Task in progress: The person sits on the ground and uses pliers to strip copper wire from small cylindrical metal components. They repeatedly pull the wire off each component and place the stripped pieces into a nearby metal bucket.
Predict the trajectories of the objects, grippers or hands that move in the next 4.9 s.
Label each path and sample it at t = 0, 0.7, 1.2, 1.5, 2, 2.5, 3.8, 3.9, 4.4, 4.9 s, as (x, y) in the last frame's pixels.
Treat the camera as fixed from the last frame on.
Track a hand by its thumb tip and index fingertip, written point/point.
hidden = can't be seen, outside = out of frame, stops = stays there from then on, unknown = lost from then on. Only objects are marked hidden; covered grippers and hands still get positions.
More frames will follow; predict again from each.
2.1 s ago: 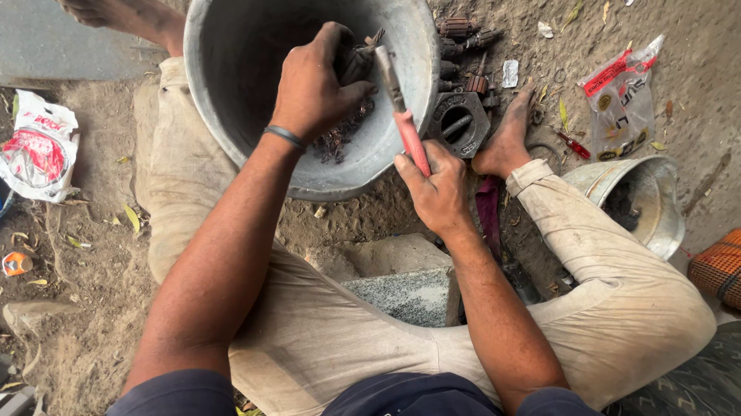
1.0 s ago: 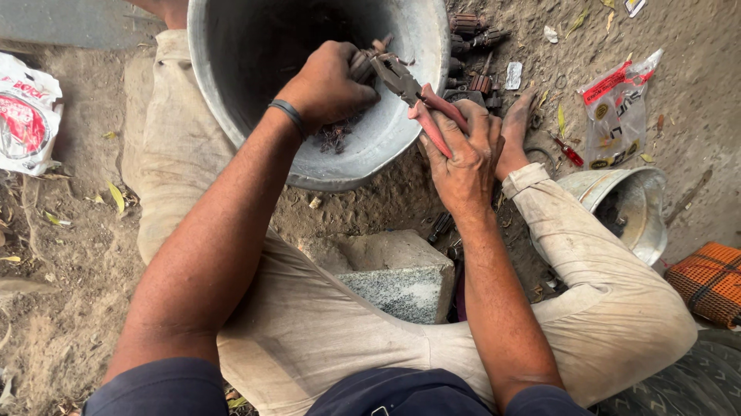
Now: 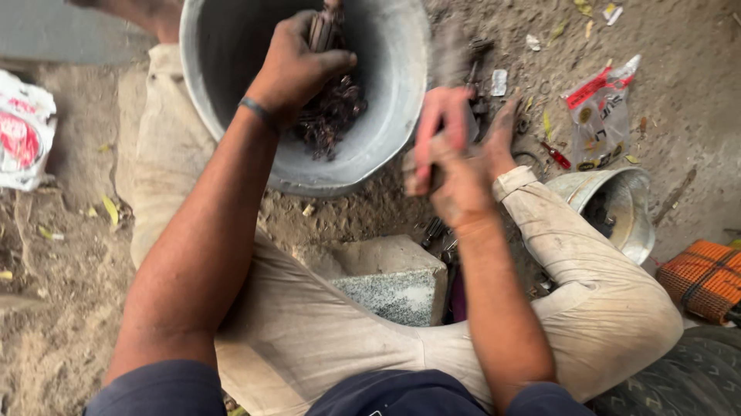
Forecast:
pliers with pink-red handles: (446, 102) (379, 130) (384, 125) (366, 134) (398, 112) (407, 116) (408, 123) stops
small cylindrical motor armature with copper wire: (324, 31) (338, 43) (334, 39) (316, 25) (350, 46) (363, 52) (371, 56) (379, 52) (364, 60) (391, 52)
left hand: (356, 56)/(344, 38) (350, 60)/(338, 41) (361, 66)/(354, 36) (346, 39)/(330, 14) (356, 66)/(351, 29) (350, 68)/(355, 31) (378, 69)/(377, 47) (382, 63)/(388, 44) (372, 68)/(366, 45) (389, 51)/(407, 40)
right hand: (437, 136)/(422, 139) (391, 176)/(373, 159) (399, 182)/(372, 160) (380, 185)/(365, 163) (399, 167)/(401, 135) (407, 163)/(418, 139) (423, 165)/(414, 177) (431, 167)/(420, 181) (412, 163)/(423, 147) (421, 176)/(398, 165)

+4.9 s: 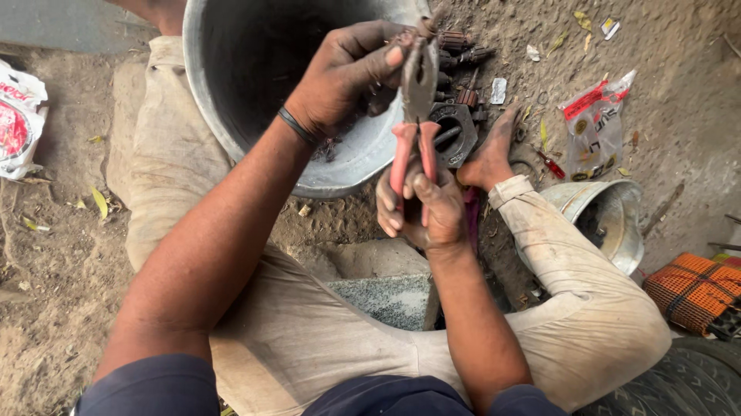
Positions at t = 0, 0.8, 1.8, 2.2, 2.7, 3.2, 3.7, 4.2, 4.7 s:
pliers with pink-red handles: (417, 125) (414, 117) (413, 123) (402, 122) (417, 110) (418, 112) (414, 127) (425, 115) (439, 112)
small cylindrical motor armature with copper wire: (397, 55) (359, 40) (376, 45) (370, 42) (373, 48) (375, 51) (389, 67) (377, 55) (390, 73)
left hand: (396, 55)/(414, 44) (362, 59)/(351, 22) (391, 40)/(382, 31) (356, 9)/(373, 35) (359, 15)/(384, 42) (381, 38)/(376, 62) (366, 23)/(408, 76) (396, 81)/(389, 68) (400, 98)/(374, 81)
right hand: (423, 181)/(400, 169) (407, 161)/(408, 146) (420, 165)/(409, 170) (417, 166)/(405, 183) (407, 157)/(413, 127) (412, 155)/(422, 133) (427, 177)/(402, 166) (425, 162)/(419, 166) (443, 148)/(455, 144)

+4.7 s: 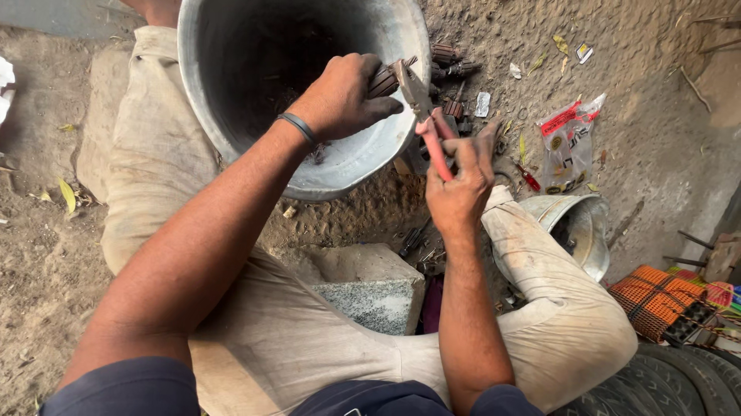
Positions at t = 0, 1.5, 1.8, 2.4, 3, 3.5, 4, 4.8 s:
pliers with pink-red handles: (430, 120) (394, 121) (401, 125) (402, 128) (395, 117) (404, 117) (395, 139) (409, 115)
small cylindrical motor armature with copper wire: (383, 80) (367, 49) (374, 57) (381, 50) (363, 47) (382, 48) (368, 64) (351, 48)
left hand: (392, 104)/(367, 86) (363, 74)/(372, 24) (353, 71)/(377, 31) (391, 58)/(403, 53) (354, 23)/(380, 25) (392, 67)/(395, 21) (357, 21)/(405, 57) outside/(371, 40)
right hand: (432, 156)/(444, 152) (387, 165)/(396, 141) (396, 165)/(404, 163) (416, 177)/(397, 188) (395, 170)/(381, 148) (397, 163)/(401, 141) (418, 181)/(390, 165) (394, 165)/(401, 128)

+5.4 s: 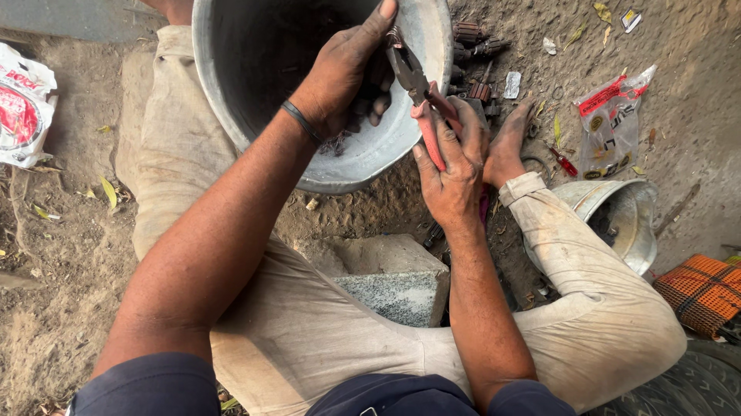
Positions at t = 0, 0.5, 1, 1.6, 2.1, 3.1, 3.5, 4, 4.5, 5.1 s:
pliers with pink-red handles: (425, 104) (420, 112) (413, 112) (423, 110) (426, 129) (425, 118) (441, 115) (464, 110) (439, 122) (429, 132)
small cylindrical motor armature with copper wire: (377, 55) (378, 61) (387, 51) (392, 63) (388, 57) (380, 41) (397, 38) (385, 31) (397, 56) (397, 58)
left hand: (381, 4)/(393, 63) (406, 30)/(393, 82) (376, 12)/(401, 47) (402, 70)/(386, 48) outside/(357, 25) (365, 13)/(394, 22) (403, 57)/(400, 24) (399, 44)/(390, 11) (402, 72)/(394, 39) (400, 49)/(405, 60)
right hand: (415, 150)/(428, 109) (418, 150)/(426, 118) (420, 159)/(404, 175) (419, 149)/(409, 161) (415, 172)/(403, 169) (413, 175)/(423, 131) (429, 167)/(441, 131) (450, 158)/(461, 123) (438, 168)/(446, 142) (442, 180)/(429, 186)

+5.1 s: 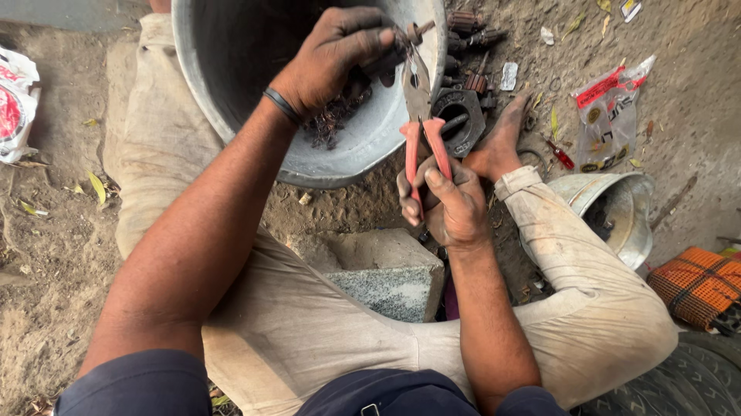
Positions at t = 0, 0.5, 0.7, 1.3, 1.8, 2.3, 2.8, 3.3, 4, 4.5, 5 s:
pliers with pink-red handles: (421, 125) (428, 112) (427, 112) (412, 115) (410, 124) (424, 112) (449, 95) (441, 97) (416, 116) stops
small cylindrical motor armature with copper wire: (388, 49) (388, 43) (388, 43) (388, 56) (391, 59) (393, 54) (418, 33) (413, 33) (383, 43) (374, 42) (376, 43)
left hand: (391, 39)/(397, 50) (393, 34)/(402, 35) (402, 42)/(388, 39) (375, 24)/(393, 71) (390, 58)/(404, 59) (411, 54)/(409, 57) (431, 42)/(410, 35) (441, 48)/(416, 32) (369, 62)/(379, 31) (375, 65)/(372, 30) (377, 71)/(367, 28)
right hand: (435, 174)/(422, 180) (418, 161)/(420, 133) (423, 158)/(433, 134) (422, 167)/(405, 165) (416, 187)/(407, 179) (417, 162)/(408, 134) (445, 132)/(442, 105) (441, 130)/(438, 127) (415, 154)/(408, 156) (399, 157)/(406, 152) (400, 157)/(408, 150)

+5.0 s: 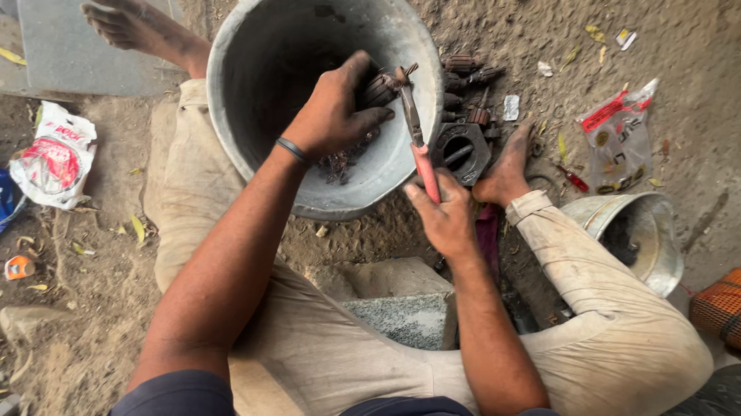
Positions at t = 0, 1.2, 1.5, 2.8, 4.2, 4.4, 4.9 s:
pliers with pink-red handles: (419, 148) (414, 173) (414, 158) (410, 162) (419, 147) (419, 147) (417, 159)
small cylindrical motor armature with copper wire: (380, 90) (384, 98) (389, 94) (328, 53) (375, 75) (387, 77) (386, 86)
left hand: (382, 114)/(371, 79) (409, 125)/(409, 84) (411, 119)/(406, 87) (365, 64)/(356, 43) (374, 95)/(372, 64) (376, 90)/(383, 59) (377, 91)/(380, 69)
right hand: (408, 189)/(416, 182) (420, 213)/(407, 209) (425, 207)/(402, 196) (410, 204)/(403, 207) (416, 191)/(419, 167) (417, 191)/(420, 168) (418, 197)/(414, 198)

